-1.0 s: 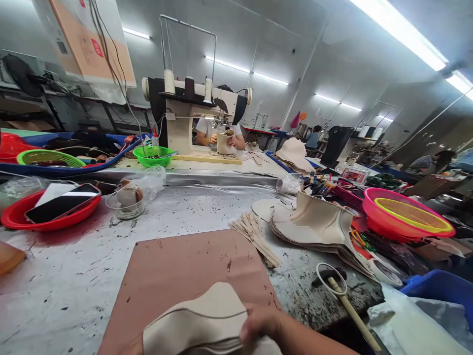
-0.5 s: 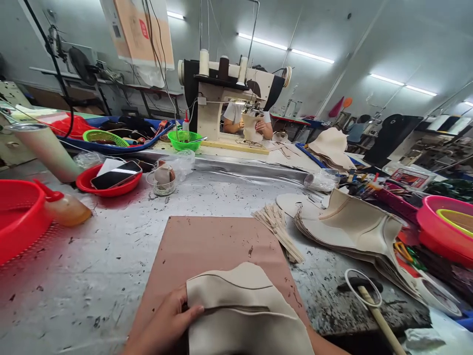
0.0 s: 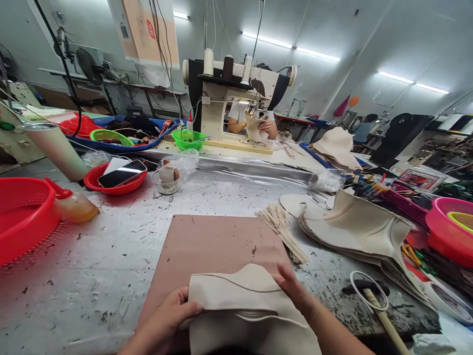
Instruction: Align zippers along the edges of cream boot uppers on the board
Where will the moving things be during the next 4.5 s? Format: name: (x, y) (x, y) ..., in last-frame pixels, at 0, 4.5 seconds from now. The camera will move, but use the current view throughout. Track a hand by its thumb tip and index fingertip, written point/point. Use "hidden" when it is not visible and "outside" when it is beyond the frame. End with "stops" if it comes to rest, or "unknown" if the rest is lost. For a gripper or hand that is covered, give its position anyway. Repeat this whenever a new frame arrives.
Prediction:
left hand: (208, 305)/(217, 295) (414, 347)/(444, 349)

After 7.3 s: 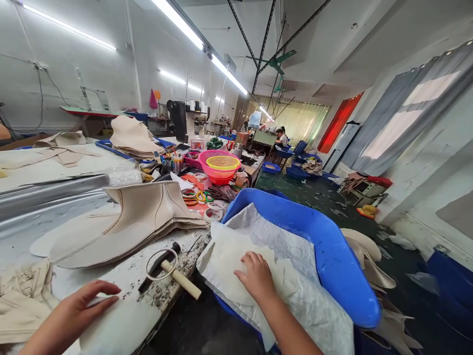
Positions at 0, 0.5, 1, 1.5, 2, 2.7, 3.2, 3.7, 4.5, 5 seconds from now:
bunch of white toe stiffeners: hidden hidden hidden hidden hidden hidden hidden (237, 261) (270, 285) (198, 268)
white half-moon toe stiffener: hidden hidden (274, 244) (322, 289) (327, 301) stops
left hand: (123, 284)/(121, 294) (196, 282)/(205, 270) (239, 281)/(245, 262) (235, 277)/(242, 266) (233, 281)/(233, 283) (239, 285)/(244, 280) (246, 280)/(252, 273) (233, 296)/(239, 293) (250, 245)/(246, 261) (188, 255)/(187, 257)
right hand: (239, 270)/(241, 264) (237, 267)/(237, 262) (298, 229)/(295, 234) (317, 297)/(318, 311) (250, 292)/(254, 275) (277, 299)/(269, 297) (273, 234)/(274, 243) (297, 199)/(296, 200) unknown

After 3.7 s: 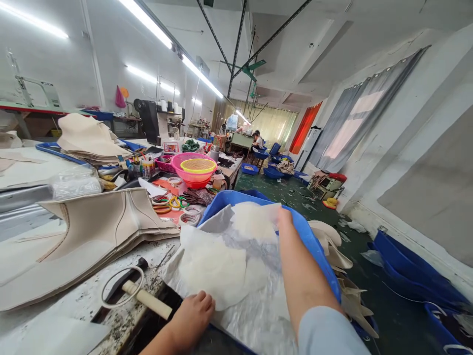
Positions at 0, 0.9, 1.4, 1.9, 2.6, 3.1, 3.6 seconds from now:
bunch of white toe stiffeners: (213, 271) (237, 296) (160, 290) (158, 307) outside outside outside
left hand: (209, 310)/(215, 306) (216, 255)/(214, 273) (145, 277)/(149, 279) (151, 321)/(140, 332) outside outside outside

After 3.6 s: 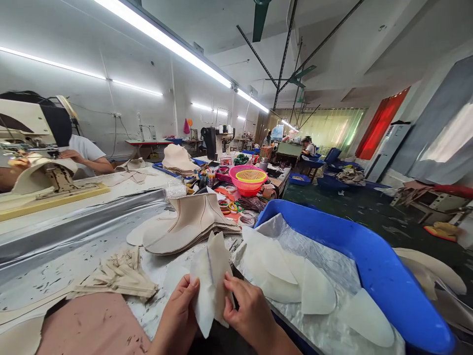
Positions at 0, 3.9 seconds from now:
bunch of white toe stiffeners: (211, 281) (228, 253)
left hand: (205, 278)/(201, 279) (224, 233)/(222, 232)
right hand: (232, 301)/(219, 285) (250, 220)/(251, 216)

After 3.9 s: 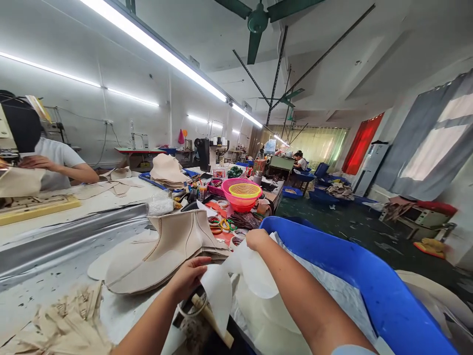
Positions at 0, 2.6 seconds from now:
bunch of white toe stiffeners: (218, 293) outside
left hand: (213, 265)/(212, 262) (207, 318)/(203, 317)
right hand: (245, 244)/(247, 239) (308, 311)/(301, 313)

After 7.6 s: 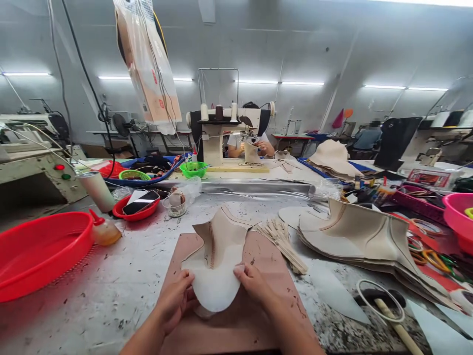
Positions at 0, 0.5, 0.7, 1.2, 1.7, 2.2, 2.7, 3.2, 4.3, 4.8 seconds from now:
stack of cream boot uppers: (222, 245) (216, 255) (216, 255) (221, 255) (207, 250) (194, 245) (194, 245) (194, 245) (196, 253) (220, 217)
small bunch of cream zippers: hidden hidden hidden hidden (280, 241) (265, 254) (232, 312) (260, 312) (234, 319) (241, 308)
bunch of white toe stiffeners: (214, 284) (205, 286) (204, 287) (204, 288) (201, 284) (197, 279) (194, 275) (194, 275) (194, 275) hidden
left hand: (201, 271)/(197, 280) (196, 274)/(188, 271) (196, 273)/(191, 271) (196, 282)/(206, 278) unknown
right hand: (235, 271)/(239, 279) (226, 282)/(228, 285) (225, 284)/(227, 285) (220, 290)/(216, 281) (283, 243)/(281, 243) (270, 266)/(261, 266) (258, 315)/(250, 316) (259, 331)/(250, 321) (266, 327)/(255, 327) (257, 225)/(240, 236)

